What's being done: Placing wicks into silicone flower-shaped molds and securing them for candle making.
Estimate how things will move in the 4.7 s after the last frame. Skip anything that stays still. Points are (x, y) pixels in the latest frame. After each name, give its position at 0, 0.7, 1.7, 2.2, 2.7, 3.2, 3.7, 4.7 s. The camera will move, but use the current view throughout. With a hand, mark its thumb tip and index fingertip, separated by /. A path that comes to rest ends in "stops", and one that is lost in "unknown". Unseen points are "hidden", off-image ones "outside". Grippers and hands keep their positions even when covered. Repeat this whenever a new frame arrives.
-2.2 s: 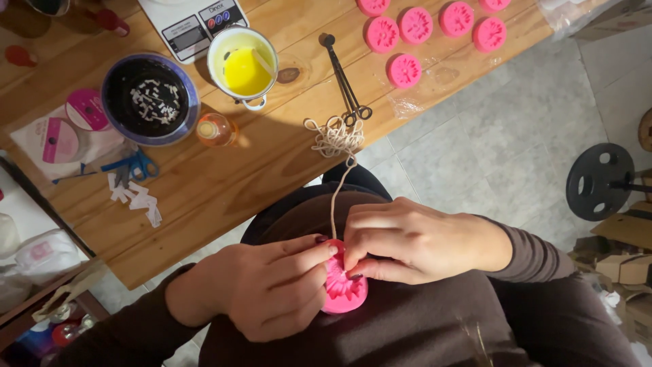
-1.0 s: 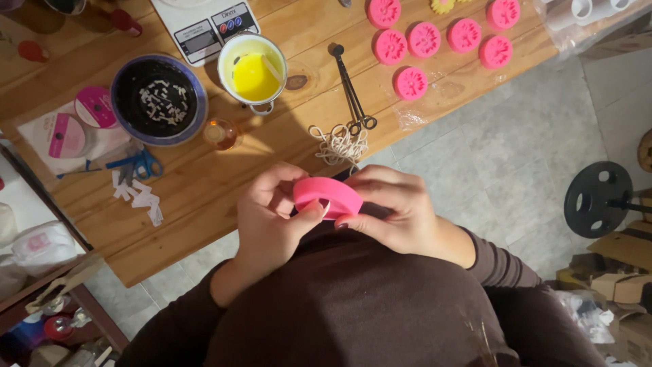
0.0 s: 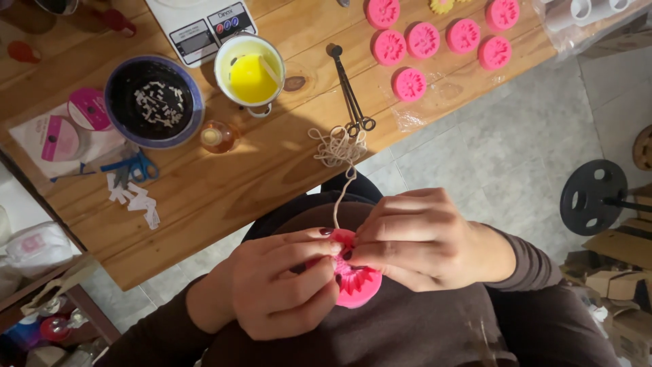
pink silicone flower mold: (351, 272) (351, 275) (350, 267) (343, 240) (312, 235) (239, 194) (256, 220) (331, 212)
black metal wick trimmer: (347, 91) (347, 91) (347, 91) (347, 91) (347, 91) (358, 93) (369, 84) (439, 240)
left hand: (324, 287)/(332, 286) (329, 295)/(328, 285) (328, 278)/(333, 275) (321, 265)/(326, 262) (307, 256)/(302, 250) (231, 177)/(227, 156) (253, 198)/(268, 205) (322, 187)/(350, 187)
right hand: (359, 262)/(354, 255) (359, 252)/(360, 249) (349, 249)/(350, 241) (390, 202)/(381, 184) (354, 89)/(357, 82) (365, 133)/(369, 116) (391, 102)/(398, 99) (472, 241)/(434, 239)

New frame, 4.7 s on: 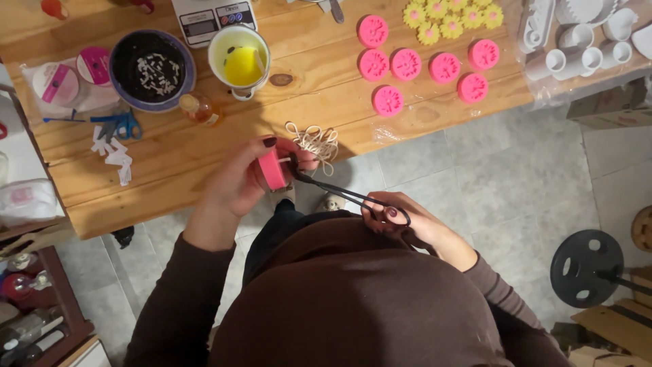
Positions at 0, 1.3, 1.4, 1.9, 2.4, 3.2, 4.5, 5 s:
pink silicone flower mold: (272, 168) (248, 125) (250, 119) (296, 116) (378, 114) (425, 90) (428, 90) (432, 93)
black metal wick trimmer: (348, 195) (324, 90) (321, 86) (326, 87) stops
left hand: (266, 141)/(295, 150) (240, 96)/(251, 104) (250, 95)/(254, 104) (286, 98)/(294, 111) (367, 105)/(372, 109) (411, 101)/(407, 101) (419, 95)/(419, 90) (424, 94)/(425, 89)
right hand: (391, 214)/(372, 221) (332, 124)/(342, 115) (330, 122)/(339, 111) (335, 118)/(335, 112) (384, 127)/(387, 111) (440, 93)/(444, 87) (431, 103)/(436, 92) (431, 104)/(437, 93)

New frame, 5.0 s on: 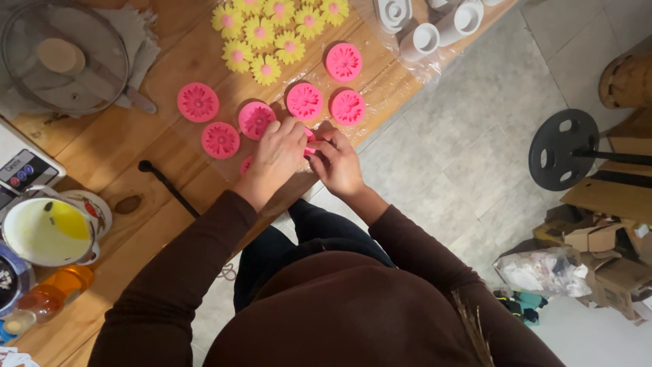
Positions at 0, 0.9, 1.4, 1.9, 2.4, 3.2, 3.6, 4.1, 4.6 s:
pink silicone flower mold: (304, 101) (304, 101) (328, 107) (322, 103) (140, 298) outside outside outside outside
tangled white wick string: (228, 271) (228, 271) (228, 271) (228, 271) (189, 277) outside outside outside outside
left hand: (300, 145)/(299, 137) (270, 158)/(274, 148) (235, 342)/(232, 329) outside/(163, 350) (123, 326)/(123, 317) outside outside outside outside
right hand: (309, 157)/(309, 145) (310, 159)/(309, 145) (340, 98)/(342, 91) (334, 97)/(343, 96) (166, 260)/(161, 252) outside outside outside outside

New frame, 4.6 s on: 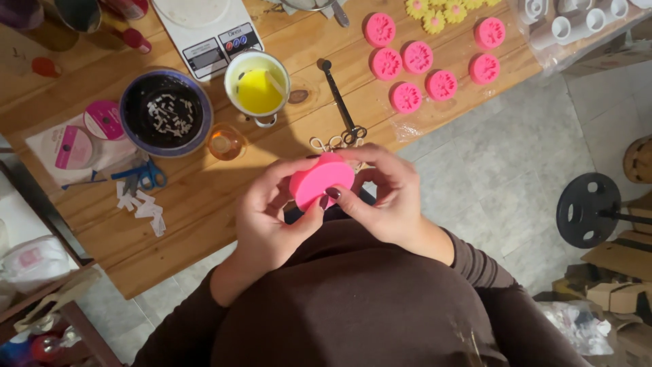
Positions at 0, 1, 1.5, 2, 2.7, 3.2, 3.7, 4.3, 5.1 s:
pink silicone flower mold: (323, 182) (335, 245) (343, 246) (338, 245) (326, 219) (268, 179) (251, 184) (247, 174) (266, 169)
black metal wick trimmer: (339, 103) (339, 103) (339, 103) (339, 103) (339, 103) (337, 102) (342, 98) (353, 108) (332, 188)
tangled white wick string: (336, 147) (344, 154) (343, 152) (345, 147) (341, 146) (344, 159) stops
left hand: (323, 206)/(312, 162) (308, 248)/(316, 231) (327, 253)/(331, 250) (320, 251)/(324, 237) (309, 228)/(306, 223) (280, 198)/(259, 153) (254, 166)/(260, 170) (245, 157)/(265, 160) (265, 154)/(281, 154)
right hand: (335, 189)/(340, 152) (367, 231)/(362, 228) (352, 235)/(353, 228) (349, 228)/(346, 221) (346, 211)/(338, 191) (356, 128)/(360, 117) (352, 137)/(363, 128) (382, 131)/(379, 128) (375, 202)/(359, 210)

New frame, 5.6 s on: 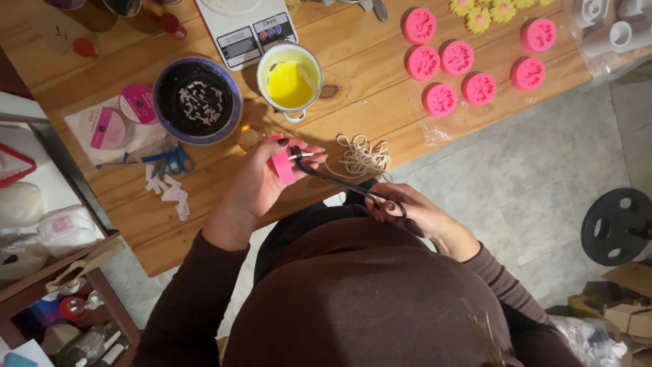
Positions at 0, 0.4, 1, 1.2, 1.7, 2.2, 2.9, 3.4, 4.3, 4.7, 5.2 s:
pink silicone flower mold: (281, 160) (281, 160) (282, 155) (302, 153) (334, 146) (380, 163) (383, 169) (384, 166) (402, 139) (441, 119) (493, 61)
black metal wick trimmer: (346, 185) (347, 185) (371, 117) (378, 93) (368, 85) stops
left hand: (282, 145)/(300, 148) (281, 146)/(298, 148) (281, 137)/(289, 134) (284, 140)/(294, 139) (291, 143)/(326, 143) (349, 175)/(364, 157) (348, 178)/(360, 159) (353, 172)/(370, 151) (360, 156)/(380, 146) (402, 138)/(415, 131) (468, 75)/(469, 76)
right hand: (389, 209)/(369, 208) (386, 209)/(371, 208) (388, 154)/(389, 152) (387, 129)/(393, 121) (349, 181)/(351, 141) (400, 203)/(415, 164) (404, 211)/(424, 178) (404, 203)/(424, 170) (400, 178)/(412, 145) (431, 154)/(447, 120) (491, 77)/(504, 59)

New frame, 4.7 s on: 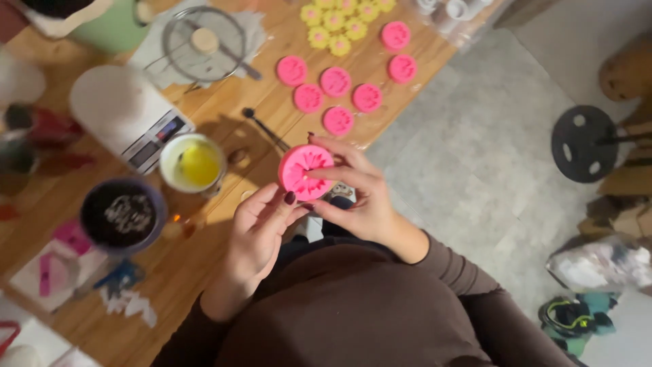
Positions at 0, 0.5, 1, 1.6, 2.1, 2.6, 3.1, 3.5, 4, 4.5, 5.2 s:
pink silicone flower mold: (308, 171) (374, 79) (374, 58) (369, 76) (374, 67) (374, 69) (377, 64) stops
pink silicone flower mold: (402, 68) (402, 68) (402, 68) (402, 68) (402, 68) (402, 72) (405, 73) (385, 118) (264, 263) (222, 254) (205, 274)
tangled white wick string: (341, 191) (341, 191) (341, 191) (341, 191) (341, 191) (341, 191) (341, 191) (341, 191) (341, 191) (300, 193) (242, 227)
left hand: (288, 196)/(302, 183) (363, 94)/(366, 94) (364, 65)/(367, 58) (362, 69)/(359, 70) (370, 70)/(367, 68) (368, 72)/(369, 70) (374, 100)/(378, 91) (302, 268)/(304, 255) (261, 285)/(248, 256) (193, 262)/(203, 258) (186, 278)/(199, 274)
right hand: (313, 204)/(310, 173) (376, 93)/(379, 75) (401, 70)/(400, 55) (416, 101)/(414, 90) (418, 101)/(416, 91) (410, 79)/(416, 76) (413, 81)/(420, 75) (401, 119)/(404, 111) (276, 237)/(274, 232) (279, 223)/(266, 222) (227, 281)/(224, 260)

